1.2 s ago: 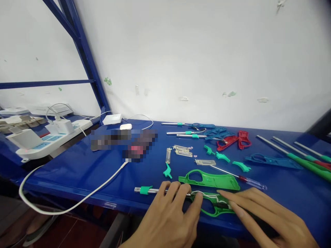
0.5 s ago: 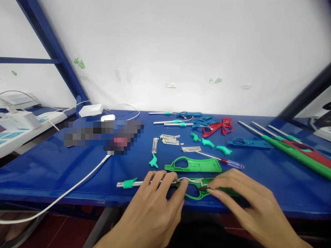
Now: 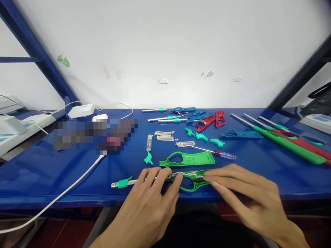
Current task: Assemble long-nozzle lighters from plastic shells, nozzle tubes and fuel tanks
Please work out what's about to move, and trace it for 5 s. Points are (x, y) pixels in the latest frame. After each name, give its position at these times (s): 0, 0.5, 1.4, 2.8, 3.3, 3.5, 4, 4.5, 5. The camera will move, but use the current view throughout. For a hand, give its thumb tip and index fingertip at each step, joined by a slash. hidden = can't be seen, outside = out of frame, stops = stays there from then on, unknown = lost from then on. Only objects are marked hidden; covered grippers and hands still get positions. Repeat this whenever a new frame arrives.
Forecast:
left hand: (169, 193)/(183, 176) (167, 193)/(182, 176) (167, 192)/(182, 177) (174, 191)/(182, 172) (172, 193)/(182, 175) (170, 193)/(183, 175) (170, 193)/(184, 176) (167, 192)/(190, 179) (169, 193)/(190, 178)
right hand: (215, 183)/(207, 183) (206, 181)/(201, 174) (204, 177)/(203, 180) (205, 178)/(200, 178) (208, 180)/(198, 176) (208, 180)/(197, 175) (206, 177)/(197, 176) (209, 177)/(196, 175) (209, 183)/(195, 173)

